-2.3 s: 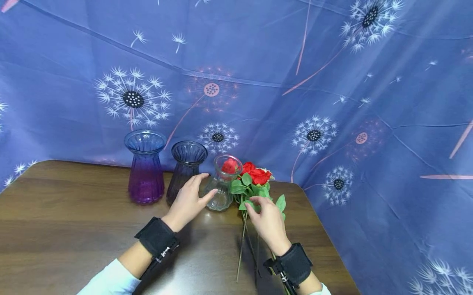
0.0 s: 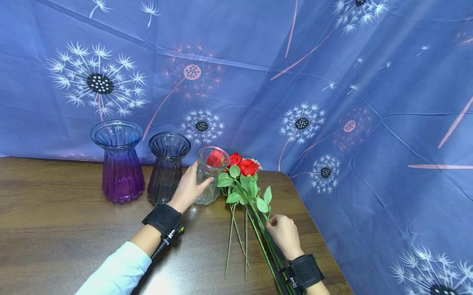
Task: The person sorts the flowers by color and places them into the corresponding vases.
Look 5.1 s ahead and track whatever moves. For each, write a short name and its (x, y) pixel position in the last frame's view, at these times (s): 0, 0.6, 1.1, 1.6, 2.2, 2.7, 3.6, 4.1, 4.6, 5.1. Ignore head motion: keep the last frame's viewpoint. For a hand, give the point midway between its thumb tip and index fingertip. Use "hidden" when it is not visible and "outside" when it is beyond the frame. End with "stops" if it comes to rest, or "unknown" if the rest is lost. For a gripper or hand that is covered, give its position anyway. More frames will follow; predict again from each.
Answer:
red rose: (248, 167) (259, 152) (271, 126) (293, 86) (301, 41) (293, 31) (238, 76) (214, 86) (197, 94) (190, 97)
right hand: (274, 227) (280, 216) (281, 193) (275, 163) (264, 132) (253, 124) (224, 147) (212, 154) (210, 164) (209, 161)

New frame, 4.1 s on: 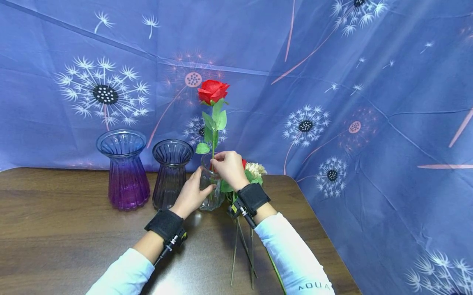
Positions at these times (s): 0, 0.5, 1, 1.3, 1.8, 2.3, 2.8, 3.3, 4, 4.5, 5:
red rose: (213, 92) (197, 100) (189, 102) (185, 107) stops
red rose: (244, 163) (244, 163) (244, 163) (244, 163) (244, 163) (244, 163) (244, 163) (238, 162) (255, 134) (254, 87) (236, 27)
right hand: (215, 159) (213, 169) (212, 166) (225, 156) (252, 171) (271, 198) (270, 214) (270, 213) (283, 189) (272, 157) (249, 117)

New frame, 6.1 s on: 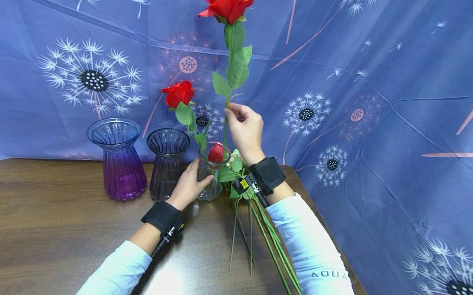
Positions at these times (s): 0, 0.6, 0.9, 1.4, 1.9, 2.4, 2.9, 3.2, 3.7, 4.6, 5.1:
red rose: (227, 8) (219, 38) (211, 58) (196, 80) (205, 91) stops
red rose: (217, 153) (217, 153) (217, 153) (217, 153) (217, 153) (217, 153) (217, 153) (217, 153) (217, 153) (217, 153) (234, 132)
right hand: (230, 107) (222, 125) (218, 136) (211, 150) (209, 152) (216, 148) (239, 154) (250, 169) (258, 189) (257, 198) (269, 182)

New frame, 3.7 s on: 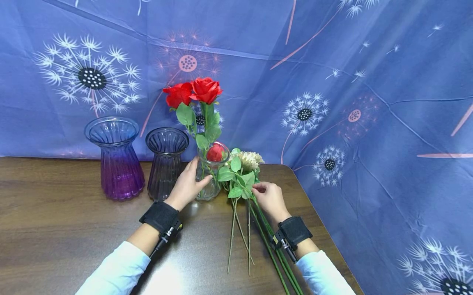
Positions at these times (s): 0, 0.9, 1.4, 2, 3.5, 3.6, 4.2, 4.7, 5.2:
red rose: (215, 152) (217, 152) (234, 132) (259, 77) (248, 13) (246, 16) (231, 47) (224, 63) (222, 74)
right hand: (256, 189) (256, 197) (268, 182) (277, 145) (241, 108) (239, 110) (232, 126) (228, 136) (227, 140)

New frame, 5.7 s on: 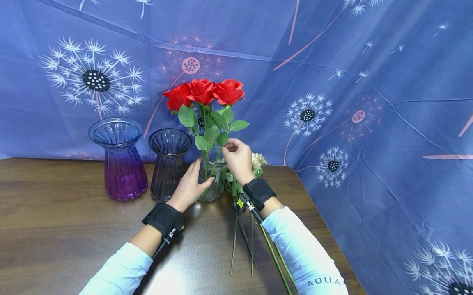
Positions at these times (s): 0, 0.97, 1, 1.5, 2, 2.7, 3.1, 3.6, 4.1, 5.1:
red rose: (229, 92) (230, 97) (230, 97) (237, 100) (244, 103) stops
cream flower: (257, 161) (257, 161) (257, 161) (257, 161) (257, 161) (257, 161) (257, 161) (257, 161) (256, 163) (270, 156)
right hand: (227, 144) (229, 141) (229, 140) (234, 142) (250, 148) (262, 194) (257, 199) (256, 199) (256, 198) (269, 192)

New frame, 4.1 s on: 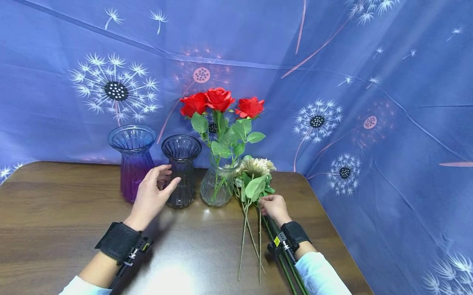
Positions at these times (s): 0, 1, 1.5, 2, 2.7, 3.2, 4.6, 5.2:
cream flower: (262, 166) (276, 160) (297, 137) (304, 83) (309, 12) (243, 11) (200, 40) (191, 61)
cream flower: (250, 166) (250, 166) (274, 181) (286, 193) hidden hidden (300, 211) (300, 211)
right hand: (264, 203) (277, 197) (289, 179) (279, 139) (249, 71) (222, 55) (187, 108) (183, 122)

